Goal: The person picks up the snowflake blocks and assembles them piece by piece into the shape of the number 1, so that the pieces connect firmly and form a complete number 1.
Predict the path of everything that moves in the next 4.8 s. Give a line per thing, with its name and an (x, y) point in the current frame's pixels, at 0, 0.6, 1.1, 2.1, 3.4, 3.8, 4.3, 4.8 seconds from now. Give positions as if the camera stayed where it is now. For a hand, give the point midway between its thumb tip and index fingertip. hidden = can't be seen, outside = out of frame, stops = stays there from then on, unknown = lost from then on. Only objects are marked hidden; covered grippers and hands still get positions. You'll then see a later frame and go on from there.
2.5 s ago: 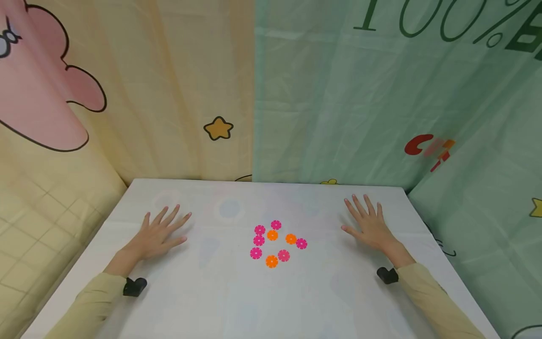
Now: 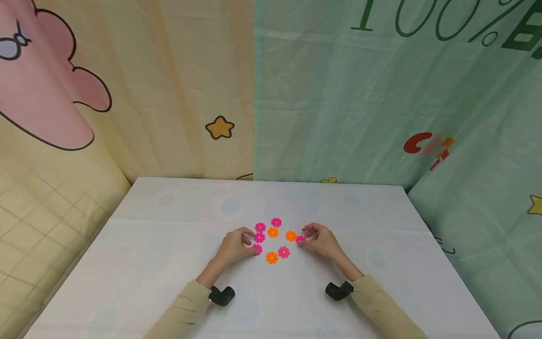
pink snowflake block: (257, 250) (257, 247) (257, 248) (255, 242) (271, 226) stops
pink snowflake block: (301, 240) (301, 240) (301, 240) (302, 241) (285, 223) stops
left hand: (254, 245) (256, 250) (256, 251) (252, 242) (269, 224) stops
right hand: (299, 239) (298, 242) (299, 242) (301, 240) (284, 224) stops

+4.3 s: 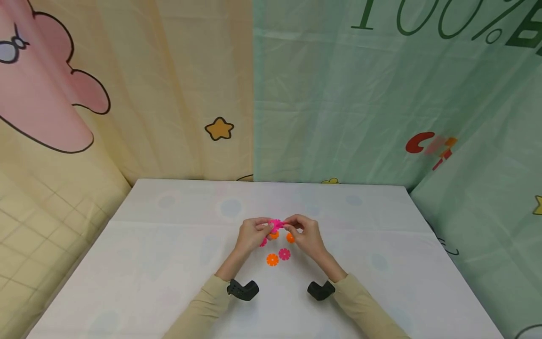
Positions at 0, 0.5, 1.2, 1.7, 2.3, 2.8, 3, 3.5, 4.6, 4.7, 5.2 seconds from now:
pink snowflake block: (274, 226) (274, 227) (270, 230) (259, 232) (256, 232) (258, 232) (258, 231) (262, 230) stops
pink snowflake block: (281, 225) (282, 224) (277, 227) (265, 229) (262, 229) (263, 229) (263, 228) (267, 227) (274, 223) stops
light pink snowflake block: (285, 254) (285, 254) (285, 254) (285, 254) (284, 254) (283, 255) (283, 255) (286, 238) (283, 216) stops
left hand: (271, 225) (273, 226) (274, 233) (262, 234) (258, 236) (259, 236) (260, 233) (264, 233) (273, 230) stops
right hand: (282, 227) (284, 224) (278, 228) (282, 241) (283, 256) (281, 257) (282, 257) (284, 238) (281, 214) stops

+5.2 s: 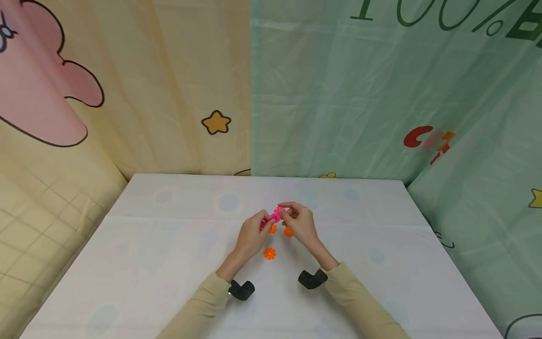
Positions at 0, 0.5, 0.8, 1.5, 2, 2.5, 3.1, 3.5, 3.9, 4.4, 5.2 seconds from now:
pink snowflake block: (263, 224) (265, 223) (265, 224) (262, 224) (264, 227) (258, 226) (251, 220) (249, 217) hidden hidden hidden
pink snowflake block: (273, 218) (273, 218) (273, 218) (272, 217) (271, 223) (266, 221) (257, 217) (255, 213) (254, 213) hidden hidden
light pink snowflake block: (279, 212) (280, 211) (279, 214) (279, 215) (280, 219) (275, 218) (264, 213) stops
orange snowflake block: (269, 253) (269, 253) (269, 253) (269, 253) (269, 253) (269, 253) (269, 253) (269, 253) (269, 254) (269, 253) (280, 216)
left hand: (271, 224) (272, 223) (272, 225) (271, 223) (275, 224) (269, 223) (261, 218) (260, 214) (259, 214) (260, 212) (264, 212)
right hand: (277, 210) (278, 210) (278, 214) (279, 213) (281, 214) (281, 216) (274, 234) (269, 245) (265, 251) (266, 255) (276, 214)

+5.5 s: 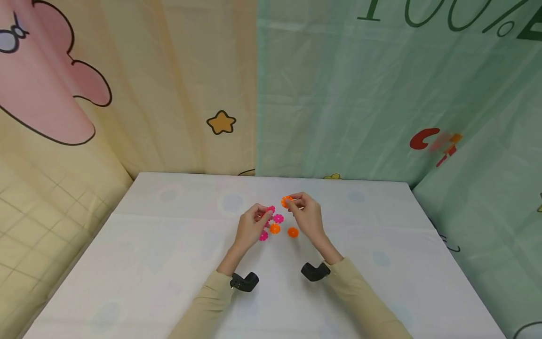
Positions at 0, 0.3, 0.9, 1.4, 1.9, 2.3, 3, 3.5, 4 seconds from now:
light pink snowflake block: (270, 210) (271, 208) (272, 203) (271, 202) (268, 201) (267, 202) (267, 211) (262, 211) (257, 209)
orange snowflake block: (286, 202) (284, 198) (279, 195) (277, 196) (275, 194) (273, 198) (275, 206) (269, 208) (264, 206)
right hand: (285, 201) (283, 197) (278, 192) (276, 192) (273, 191) (273, 193) (276, 200) (283, 206) (288, 218)

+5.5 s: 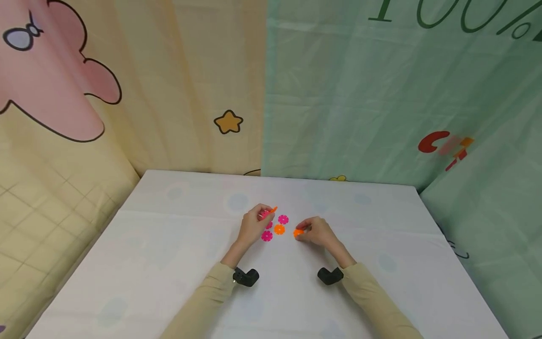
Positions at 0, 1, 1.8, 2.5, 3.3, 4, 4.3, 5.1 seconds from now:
orange snowflake block: (273, 211) (278, 211) (283, 213) (285, 213) (283, 213) (280, 212) (277, 215) (262, 211)
orange snowflake block: (298, 234) (301, 221) (297, 206) (292, 208) (289, 209) (286, 210) (284, 211) (270, 208)
left hand: (271, 213) (277, 214) (281, 217) (283, 217) (282, 217) (279, 214) (279, 215) (266, 212)
right hand: (295, 235) (298, 222) (296, 203) (291, 204) (287, 205) (286, 205) (284, 206) (276, 221)

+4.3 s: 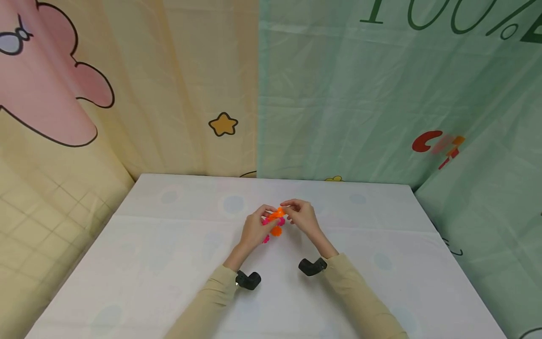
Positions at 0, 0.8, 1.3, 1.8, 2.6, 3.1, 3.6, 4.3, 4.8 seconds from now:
orange snowflake block: (274, 217) (259, 213) (251, 213) (251, 215) (253, 217) hidden hidden hidden hidden
orange snowflake block: (280, 212) (266, 209) (259, 209) (257, 211) (262, 213) (267, 217) (269, 219) stops
pink snowflake block: (266, 239) (266, 239) (266, 239) (263, 239) (275, 223) (277, 213) (276, 215) (276, 217) (279, 219)
left hand: (275, 217) (262, 214) (255, 213) (255, 215) (259, 217) (264, 221) (266, 223) (269, 223) (271, 222)
right hand: (280, 207) (272, 223) (265, 232) (261, 239) (273, 220) (275, 210) stops

